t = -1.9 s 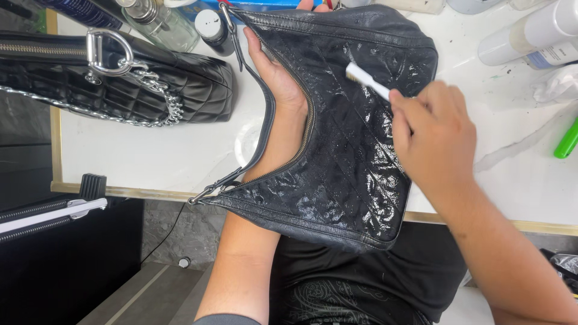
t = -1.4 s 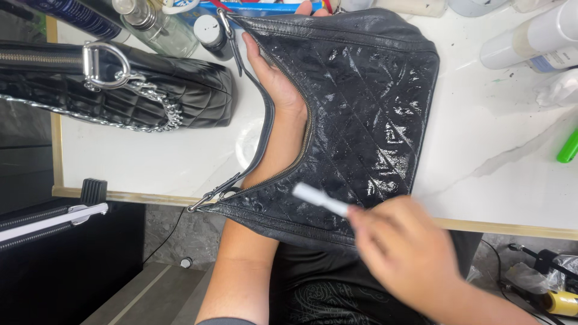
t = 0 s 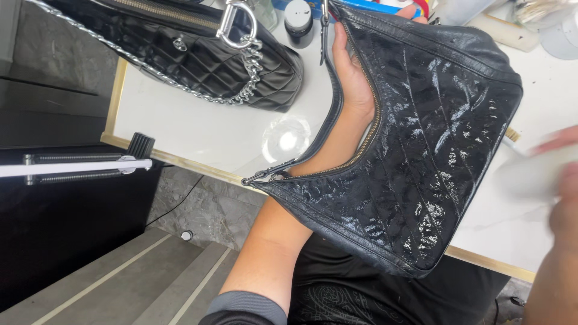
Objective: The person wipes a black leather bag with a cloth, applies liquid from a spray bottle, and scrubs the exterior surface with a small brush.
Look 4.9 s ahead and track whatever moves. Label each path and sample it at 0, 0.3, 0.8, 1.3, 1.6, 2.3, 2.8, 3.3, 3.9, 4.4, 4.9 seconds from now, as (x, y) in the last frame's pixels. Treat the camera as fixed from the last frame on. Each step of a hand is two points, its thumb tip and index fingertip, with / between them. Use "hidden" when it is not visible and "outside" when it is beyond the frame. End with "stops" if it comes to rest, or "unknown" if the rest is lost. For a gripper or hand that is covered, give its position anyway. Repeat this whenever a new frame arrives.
black quilted leather shoulder bag: (420, 149) (426, 141) (422, 145) (419, 145) (418, 143) (415, 122) (416, 146) (412, 147) (410, 147) (419, 146) (414, 145)
small white-handled brush: (524, 147) (524, 147) (524, 147) (524, 147) (524, 147) (524, 147) (524, 147) (524, 147) (563, 156) (568, 134) (509, 171)
translucent white pump bottle: (537, 174) (355, 203) (340, 200) (362, 194) (371, 188) (419, 147) (541, 97) outside outside stops
left hand: (335, 28)/(401, 12) (340, 33)/(398, 17) (338, 33)/(405, 24) (335, 32)/(397, 25) (334, 29)/(396, 24) (331, 25)/(395, 16) (334, 26)/(397, 14) (335, 27)/(383, 17) (335, 22)/(382, 8) (357, 25)/(396, 14) (335, 20)/(409, 1)
right hand: (542, 154)/(567, 126) (354, 223)/(308, 187) (345, 223)/(297, 197) (360, 216)/(320, 187) (373, 210)/(329, 179) (414, 173)/(377, 134) (480, 133)/(548, 61) (575, 91)/outside (530, 187)/(537, 189) (526, 172)/(519, 160) (495, 206)/(490, 190)

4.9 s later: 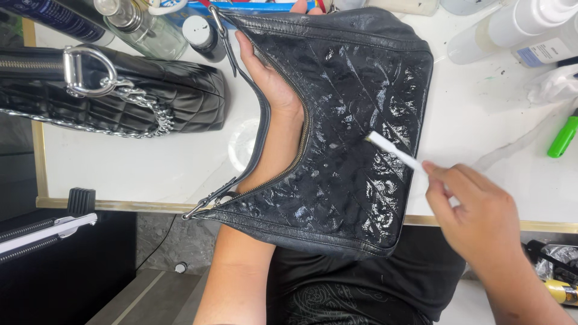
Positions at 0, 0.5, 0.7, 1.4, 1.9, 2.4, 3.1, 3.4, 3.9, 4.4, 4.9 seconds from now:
black quilted leather shoulder bag: (350, 139) (354, 137) (353, 138) (353, 135) (359, 129) (351, 135) (350, 136) (345, 137) (351, 138) (354, 137) (358, 133)
small white-handled brush: (411, 161) (402, 240) (430, 176) (423, 238) (447, 125) (455, 82) (383, 186) (428, 106) (428, 78) (347, 206) (262, 231)
left hand: (237, 35)/(300, 2) (259, 53)/(313, 38) (234, 50)/(283, 22) (258, 30)/(306, 13) (266, 30)/(317, 20) (250, 25)/(300, 10) (244, 28)/(295, 14) (235, 33)/(298, 3) (236, 32)/(301, 2) (239, 35)/(303, 5) (247, 34)/(292, 7)
right hand: (436, 183)/(428, 167) (420, 255)/(411, 239) (446, 200)/(447, 191) (445, 243)/(439, 227) (452, 141)/(455, 129) (458, 95)/(463, 87) (396, 193)/(406, 198) (437, 118)/(442, 112) (436, 90)/(440, 83) (352, 231)/(354, 224) (288, 244)/(289, 226)

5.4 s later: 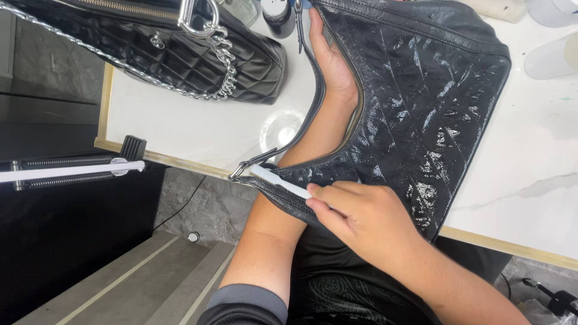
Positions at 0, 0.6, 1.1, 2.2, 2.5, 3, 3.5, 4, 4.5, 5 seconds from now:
black quilted leather shoulder bag: (406, 126) (402, 133) (399, 132) (388, 132) (387, 134) (392, 133) stops
small white-handled brush: (296, 190) (416, 140) (386, 158) (366, 16) (405, 95) (416, 48) (448, 160) (469, 235) (525, 107) (473, 84)
left hand: (311, 16)/(366, 3) (310, 15)/outside (307, 13)/outside (306, 10)/outside (304, 14)/outside (307, 9)/outside (314, 6)/outside (316, 12)/outside (315, 7)/outside (308, 7)/outside
right hand: (318, 205)/(315, 192) (422, 154)/(428, 152) (405, 161)/(408, 151) (387, 31)/(386, 19) (419, 98)/(427, 86) (431, 61)/(438, 46) (464, 171)/(481, 176) (489, 230)/(481, 224) (544, 123)/(547, 100) (490, 99)/(484, 91)

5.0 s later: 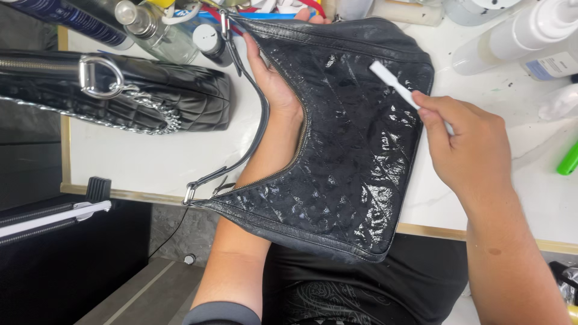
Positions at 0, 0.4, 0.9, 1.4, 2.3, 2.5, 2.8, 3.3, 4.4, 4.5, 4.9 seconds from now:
small white-handled brush: (406, 94) (306, 53) (292, 39) (344, 183) (311, 215) (395, 174) (348, 233) (314, 203) (373, 175) (371, 227) (435, 108)
left hand: (244, 37)/(307, 10) (245, 33)/outside (244, 35)/outside (259, 46)/(307, 24) (260, 50)/(304, 27) (258, 51)/(305, 26) (258, 49)/(307, 22) (252, 49)/(301, 24) (250, 40)/(301, 20) (249, 43)/(300, 17) (253, 44)/(303, 16)
right hand: (424, 106)/(419, 99) (328, 64)/(317, 52) (324, 55)/(308, 43) (362, 209)/(347, 188) (334, 240)/(321, 216) (411, 198)/(406, 185) (366, 253)/(357, 236) (331, 225)/(316, 202) (392, 199)/(384, 184) (402, 236)/(388, 218) (460, 127)/(462, 122)

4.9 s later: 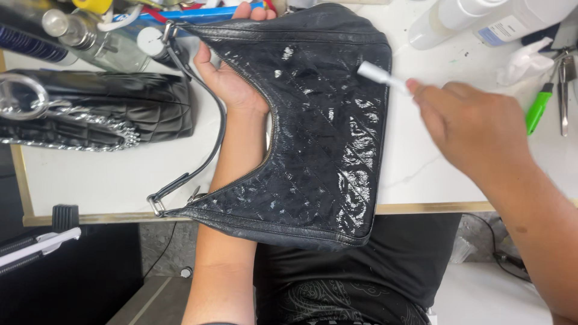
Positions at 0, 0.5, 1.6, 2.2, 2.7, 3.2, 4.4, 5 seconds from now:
small white-handled brush: (397, 85) (398, 155) (392, 91) (442, 134) (436, 122) stops
crumpled white cloth: (524, 63) (524, 63) (524, 63) (524, 63) (527, 74) (460, 84) (349, 176) (352, 213)
right hand: (423, 102)/(425, 97) (418, 165)/(406, 150) (408, 109)/(406, 94) (457, 151)/(455, 137) (517, 86)/(554, 60) (478, 79)/(497, 68) (359, 193)/(343, 184) (378, 230)/(342, 223)

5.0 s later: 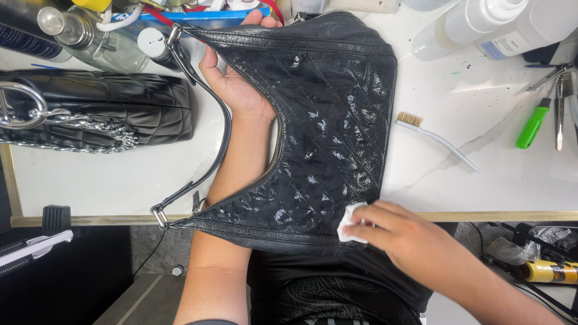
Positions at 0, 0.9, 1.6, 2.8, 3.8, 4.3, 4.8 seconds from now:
black quilted leather shoulder bag: (325, 140) (321, 133) (315, 137) (316, 131) (313, 130) (314, 121) (322, 144)
crumpled white cloth: (351, 222) (342, 177) (347, 65) (303, 207) (269, 216) (276, 147) (204, 43)
left hand: (208, 47)/(258, 12) (212, 49)/(273, 22) (210, 50)/(269, 23) (205, 48)/(263, 25) (204, 51)/(259, 26) (205, 47)/(262, 26) (221, 53)/(258, 20)
right hand: (379, 243)/(344, 234) (352, 192)/(338, 184) (353, 60)/(354, 54) (313, 226)/(296, 220) (282, 229)/(267, 224) (289, 160)/(279, 153) (228, 73)/(208, 51)

